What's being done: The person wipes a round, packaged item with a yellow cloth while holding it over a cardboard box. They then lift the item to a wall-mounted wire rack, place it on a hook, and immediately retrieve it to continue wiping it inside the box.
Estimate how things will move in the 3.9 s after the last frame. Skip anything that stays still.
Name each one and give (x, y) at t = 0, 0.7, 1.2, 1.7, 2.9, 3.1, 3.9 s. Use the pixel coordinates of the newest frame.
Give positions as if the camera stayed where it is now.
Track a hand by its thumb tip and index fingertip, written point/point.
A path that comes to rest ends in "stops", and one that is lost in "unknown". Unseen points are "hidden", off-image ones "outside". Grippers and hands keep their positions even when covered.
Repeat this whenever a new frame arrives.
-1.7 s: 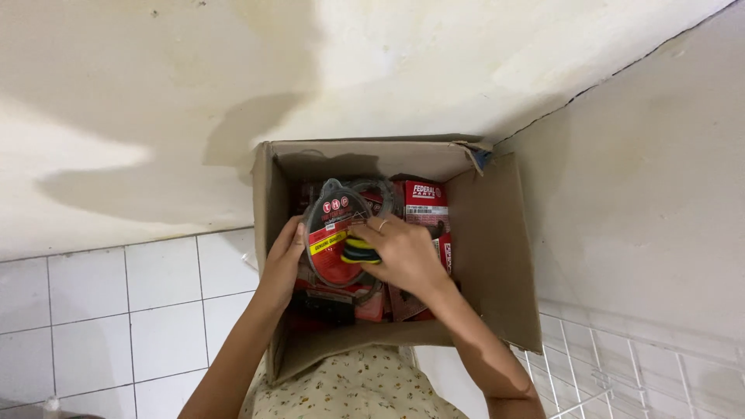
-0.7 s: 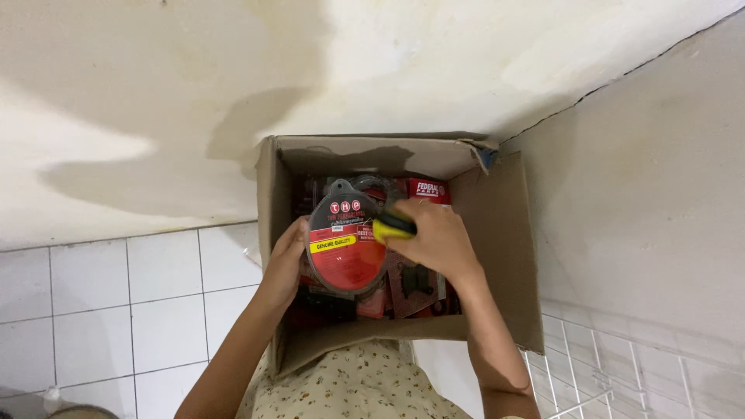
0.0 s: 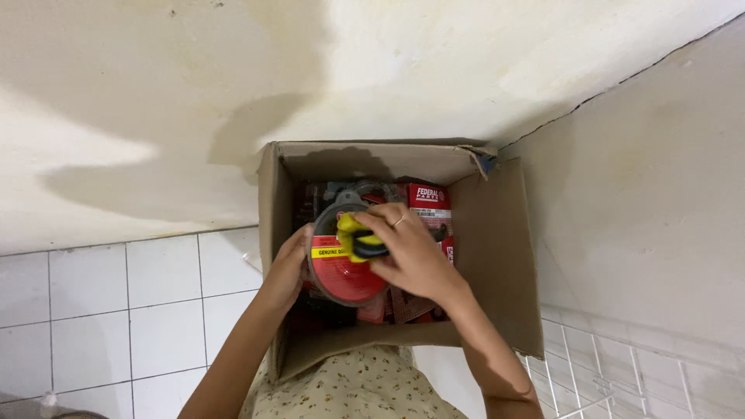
round red and grey plastic parts package: (347, 250) (353, 259) (350, 250) (360, 264) (358, 267) (355, 258) (360, 263)
yellow and black cloth: (361, 239) (345, 250) (359, 258) (374, 235) (368, 246) (350, 314) (373, 234)
left hand: (310, 232)/(331, 228) (322, 232)/(331, 226) (309, 231)/(326, 225) (322, 235)/(340, 231) (326, 236)/(337, 233) (318, 231)/(337, 231) (323, 234)/(340, 240)
right hand: (376, 253)/(360, 213) (370, 259)/(342, 259) (376, 262)/(354, 245) (383, 247)/(371, 210) (395, 252)/(370, 265) (377, 294)/(360, 313) (383, 248)/(373, 212)

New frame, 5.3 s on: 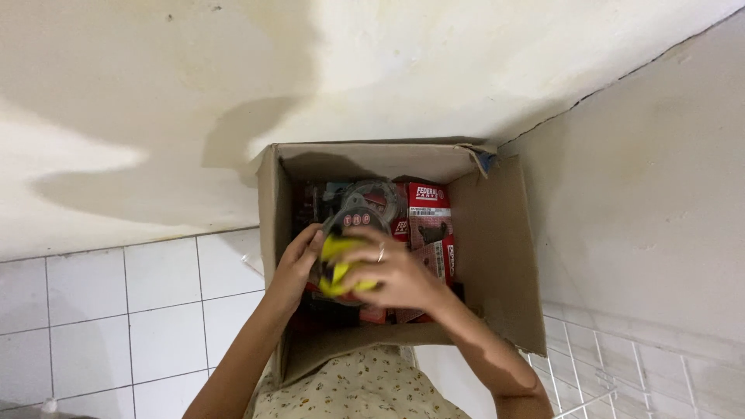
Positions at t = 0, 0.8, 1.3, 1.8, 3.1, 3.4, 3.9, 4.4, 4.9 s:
round red and grey plastic parts package: (355, 251) (345, 246) (343, 245) (342, 240) (340, 240) (339, 240) (339, 239) (343, 240) (345, 242)
yellow and black cloth: (345, 267) (356, 248) (371, 240) (378, 225) (370, 230) (374, 224) (372, 212) (423, 209) (439, 204)
left hand: (318, 233)/(332, 231) (307, 230)/(324, 222) (303, 230)/(321, 225) (299, 227)/(317, 221) (299, 227)/(320, 226) (297, 226)/(317, 224) (299, 225)/(316, 228) stops
right hand: (348, 280)/(345, 281) (359, 276)/(359, 207) (374, 267)/(385, 214) (386, 229)/(393, 218) (384, 251)/(388, 250) (368, 259)/(384, 208) (387, 234)/(383, 206) (431, 199)/(431, 186) (449, 196)/(447, 188)

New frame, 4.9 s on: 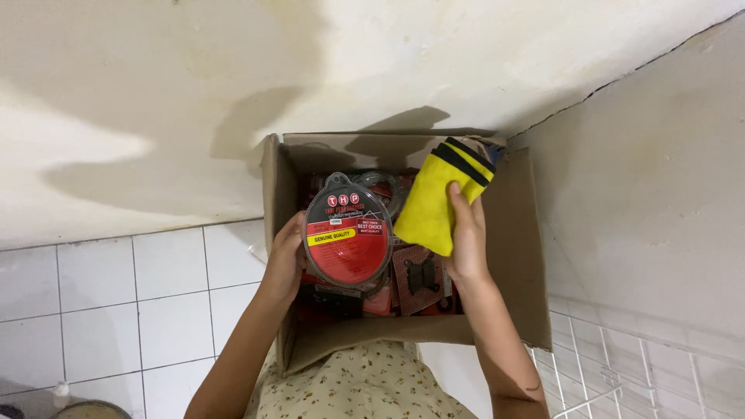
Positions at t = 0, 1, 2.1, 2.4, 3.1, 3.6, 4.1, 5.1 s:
round red and grey plastic parts package: (347, 234) (349, 239) (347, 241) (346, 233) (354, 247) (354, 245) (355, 248) (356, 241)
yellow and black cloth: (443, 197) (391, 218) (377, 230) (371, 280) (356, 232) (354, 240) (357, 228) (374, 240)
left hand: (305, 216)/(322, 218) (308, 220)/(326, 221) (305, 221)/(321, 218) (304, 218)/(322, 215) (319, 227)/(333, 223) (315, 225)/(335, 224) (320, 230)/(335, 224) (314, 226)/(332, 224)
right hand: (454, 188)/(452, 180) (371, 241)/(382, 212) (373, 227)/(371, 216) (367, 282)/(383, 279) (354, 240)/(357, 218) (371, 248)/(344, 246) (371, 235)/(342, 234) (361, 235)/(369, 212)

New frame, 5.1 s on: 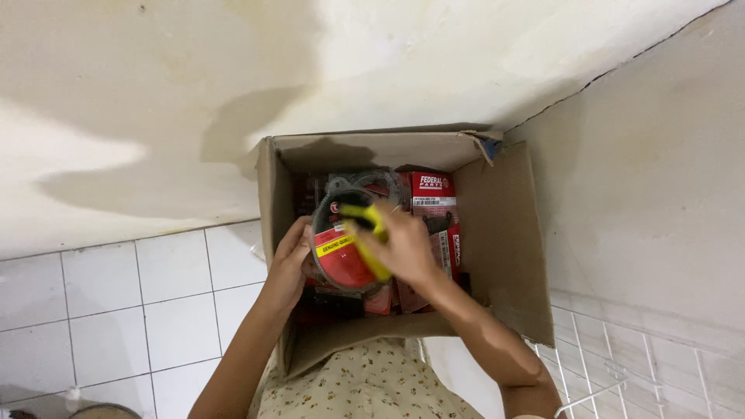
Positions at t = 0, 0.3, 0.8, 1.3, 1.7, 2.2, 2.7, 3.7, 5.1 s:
round red and grey plastic parts package: (350, 239) (352, 237) (350, 242) (348, 238) (354, 243) (335, 228) (335, 226) (353, 237) (350, 230)
yellow and black cloth: (368, 236) (329, 257) (355, 245) (366, 215) (360, 212) (370, 221) (376, 232) (336, 250) (334, 246)
left hand: (307, 225)/(325, 222) (306, 224)/(323, 220) (309, 226)/(324, 220) (306, 223)/(325, 218) (314, 223)/(332, 219) (294, 220)/(309, 212) (292, 220)/(312, 214) (312, 230)/(326, 220) (305, 222)/(321, 213)
right hand: (354, 232)/(361, 208) (345, 266)/(338, 240) (349, 251)/(348, 229) (362, 225)/(344, 219) (361, 230)/(337, 224) (390, 230)/(368, 212) (387, 223)/(377, 209) (329, 257)/(324, 227) (338, 246)/(334, 224)

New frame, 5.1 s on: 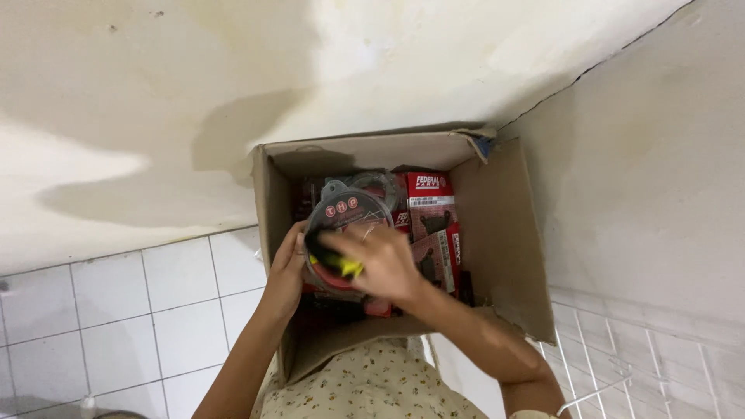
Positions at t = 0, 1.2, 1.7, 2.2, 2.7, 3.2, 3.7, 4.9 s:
round red and grey plastic parts package: (348, 237) (312, 239) (296, 254) (320, 269) (333, 286) (339, 281) (298, 259) (300, 259)
yellow and black cloth: (333, 254) (372, 286) (381, 256) (368, 226) (377, 269) (361, 265) (373, 278) (345, 262)
left hand: (303, 232)/(320, 222) (236, 239)/(296, 206) (212, 238)/(293, 204) (272, 232)/(324, 214) (318, 252)/(349, 263) (322, 258)/(345, 241) (234, 265)/(276, 201) (237, 239)/(298, 204)
right hand: (337, 254)/(332, 232) (341, 281)/(347, 249) (346, 268)/(345, 228) (348, 229)/(345, 210) (349, 308)/(332, 286) (338, 317)/(312, 291) (356, 262)/(356, 262) (330, 290)/(300, 293)

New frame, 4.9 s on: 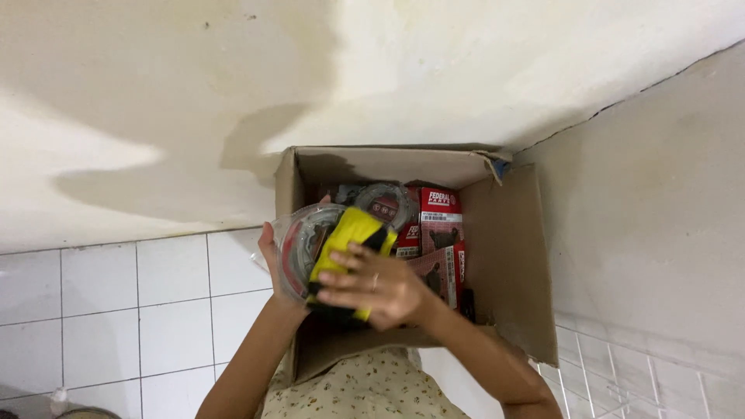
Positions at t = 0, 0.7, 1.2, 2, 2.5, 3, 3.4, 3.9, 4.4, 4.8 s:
round red and grey plastic parts package: (318, 253) (337, 258) (372, 275) (420, 399) outside outside outside outside outside outside
yellow and black cloth: (352, 261) (376, 213) (453, 251) stops
left hand: (259, 227)/(320, 198) (302, 227)/(336, 215) (308, 217)/(368, 217) unknown
right hand: (350, 285)/(321, 285) (403, 231)/(369, 209) (418, 313)/(425, 247) outside outside outside outside outside outside outside

